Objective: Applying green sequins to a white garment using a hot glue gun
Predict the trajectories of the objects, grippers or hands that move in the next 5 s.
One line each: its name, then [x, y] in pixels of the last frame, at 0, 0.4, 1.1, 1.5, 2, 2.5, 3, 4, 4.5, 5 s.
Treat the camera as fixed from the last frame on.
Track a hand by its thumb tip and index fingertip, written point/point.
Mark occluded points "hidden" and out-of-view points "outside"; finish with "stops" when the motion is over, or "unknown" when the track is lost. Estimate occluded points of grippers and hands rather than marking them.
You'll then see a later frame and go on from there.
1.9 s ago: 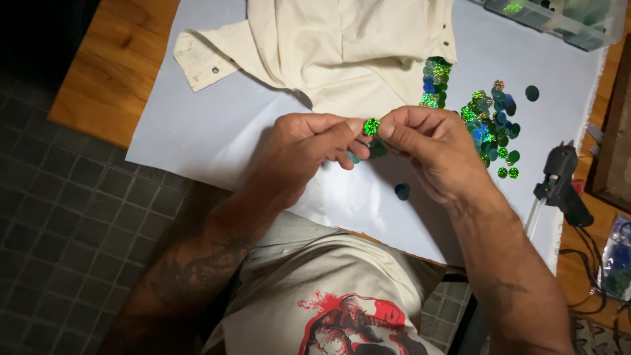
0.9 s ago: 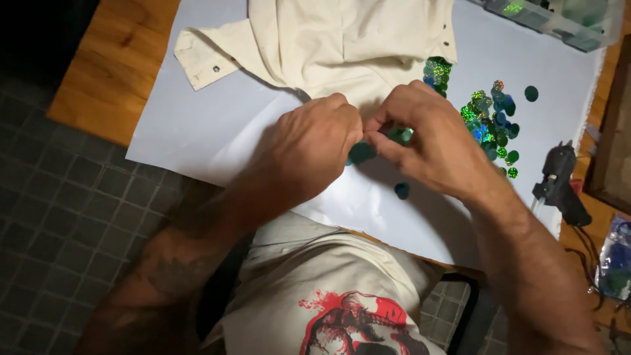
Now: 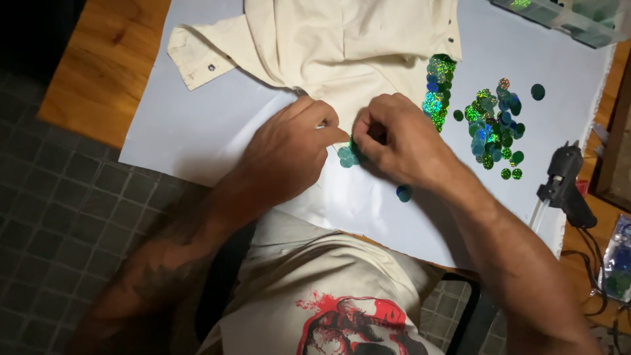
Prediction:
small bunch of green sequins: hidden hidden hidden hidden [474, 135] [474, 131] [500, 132] [432, 179] [440, 186] [432, 180]
left hand: [318, 139]/[337, 147] [315, 145]/[352, 142] [292, 159]/[354, 133] [361, 134]/[396, 118] [461, 138]/[471, 105] [461, 135]/[468, 119] [501, 132]/[499, 128] [420, 181]/[431, 164] [402, 192]/[405, 186] [409, 178]/[431, 156]
right hand: [355, 142]/[364, 137] [436, 135]/[453, 136] [490, 152]/[488, 141] [513, 114]/[516, 105] [489, 152]/[496, 130] [476, 147]/[484, 124] [505, 143]/[507, 132] [445, 178]/[443, 174] [456, 201]/[464, 180] [455, 196]/[454, 178]

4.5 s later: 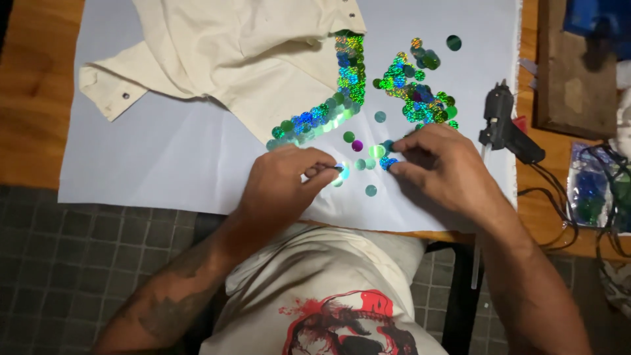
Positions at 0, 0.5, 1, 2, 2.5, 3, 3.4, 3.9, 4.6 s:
blue sequin: hidden hidden [342, 172] [319, 157] [304, 170] [269, 139] [266, 139] [271, 137] [271, 137]
left hand: [333, 172]/[334, 166] [337, 157]/[351, 131] [340, 177]/[339, 169] [311, 161]/[311, 141] [293, 176]/[293, 158] [238, 162]/[253, 143] [236, 159]/[256, 145] [227, 160]/[253, 143] [225, 160]/[245, 153]
right hand: [394, 169]/[396, 147] [393, 164]/[388, 147] [348, 183]/[351, 166] [342, 159]/[341, 166] [312, 174]/[317, 168] [270, 134]/[285, 141] [274, 140]/[285, 133] [302, 123]/[305, 112] [279, 160]/[265, 134]

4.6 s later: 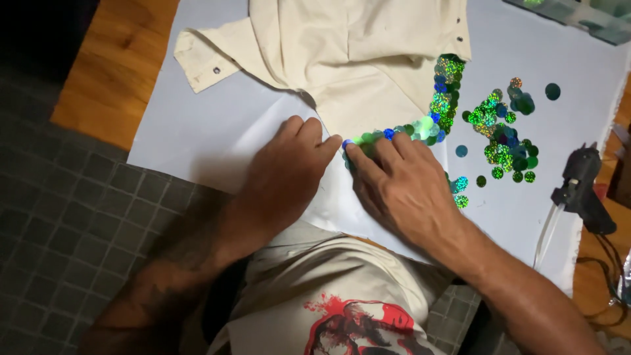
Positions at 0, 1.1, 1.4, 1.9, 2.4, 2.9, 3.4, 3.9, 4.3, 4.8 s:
black hot glue gun: [581, 187] [581, 187] [576, 185] [470, 164] [401, 164] [388, 159] [407, 144] [386, 148] [402, 155] [552, 183]
left hand: [298, 158]/[323, 157] [295, 145]/[301, 124] [285, 136]/[310, 124] [291, 133]/[305, 132] [350, 166]/[347, 170] [436, 180]/[458, 163] [422, 169]/[447, 163] [412, 165]/[446, 156] [466, 178]/[473, 174] [439, 272]/[461, 261]
right hand: [356, 172]/[349, 143] [579, 236]/[595, 195] [567, 211]/[596, 178] [460, 177]/[455, 155] [377, 175]/[403, 194] [382, 169]/[400, 181] [406, 143]/[414, 148] [392, 159]/[405, 167] [407, 164]/[419, 176] [544, 212]/[567, 163]

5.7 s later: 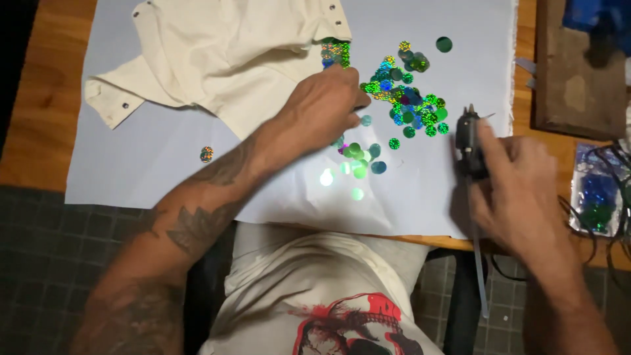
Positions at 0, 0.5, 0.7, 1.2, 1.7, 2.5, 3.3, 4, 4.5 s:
blue-green sequin: hidden hidden [348, 120] [267, 130] [239, 145] [242, 148] [245, 144] stops
left hand: [352, 117]/[356, 111] [377, 117]/[380, 118] [345, 125]/[349, 115] [256, 140]/[266, 127] [202, 139]/[207, 123] [218, 157]/[232, 153] [210, 168]/[221, 160] [222, 159]/[235, 150] [221, 158]/[237, 142]
right hand: [476, 185]/[479, 123] [422, 152]/[413, 122] [374, 130]/[368, 124] [281, 131]/[283, 131] [245, 142]/[261, 146] [246, 144]/[266, 150] [289, 136]/[297, 138] [269, 172]/[257, 145] [270, 162]/[264, 133]

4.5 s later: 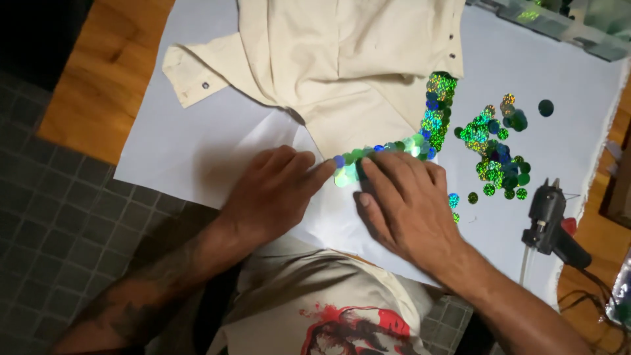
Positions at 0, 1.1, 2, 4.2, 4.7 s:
white garment with sequin trim: [345, 67] [345, 67] [360, 30] outside outside
left hand: [306, 174]/[332, 164] [298, 166]/[326, 141] outside unknown
right hand: [364, 196]/[365, 163] [405, 202]/[403, 181] [469, 37]/[479, 65] outside outside

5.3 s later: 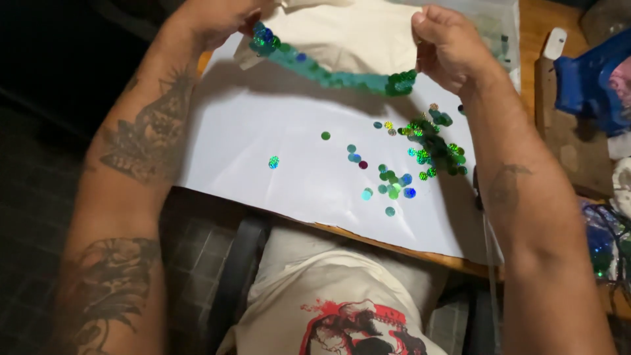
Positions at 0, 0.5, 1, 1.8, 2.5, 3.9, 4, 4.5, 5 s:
white garment with sequin trim: [340, 41] [314, 68] [316, 59] [316, 59] [316, 59] [316, 59] [316, 59] [306, 50] [307, 65]
pile of green and blue sequins: [432, 143] [432, 143] [434, 121] [429, 145] [424, 151] [422, 151] stops
left hand: [268, 13]/[260, 10] [273, 46]/[278, 42] [283, 119]/[282, 93] [425, 162]/[418, 105] [420, 167]/[426, 129] [418, 129]/[429, 117] [416, 133]/[424, 124] [394, 61]/[400, 44] [379, 41]/[366, 53]
right hand: [413, 19]/[422, 33] [358, 83]/[356, 85] [392, 157]/[379, 126] [466, 160]/[457, 116] [458, 132]/[458, 111] [458, 133]/[453, 117] [455, 126]/[452, 112] [445, 43]/[442, 35] [429, 63]/[431, 60]

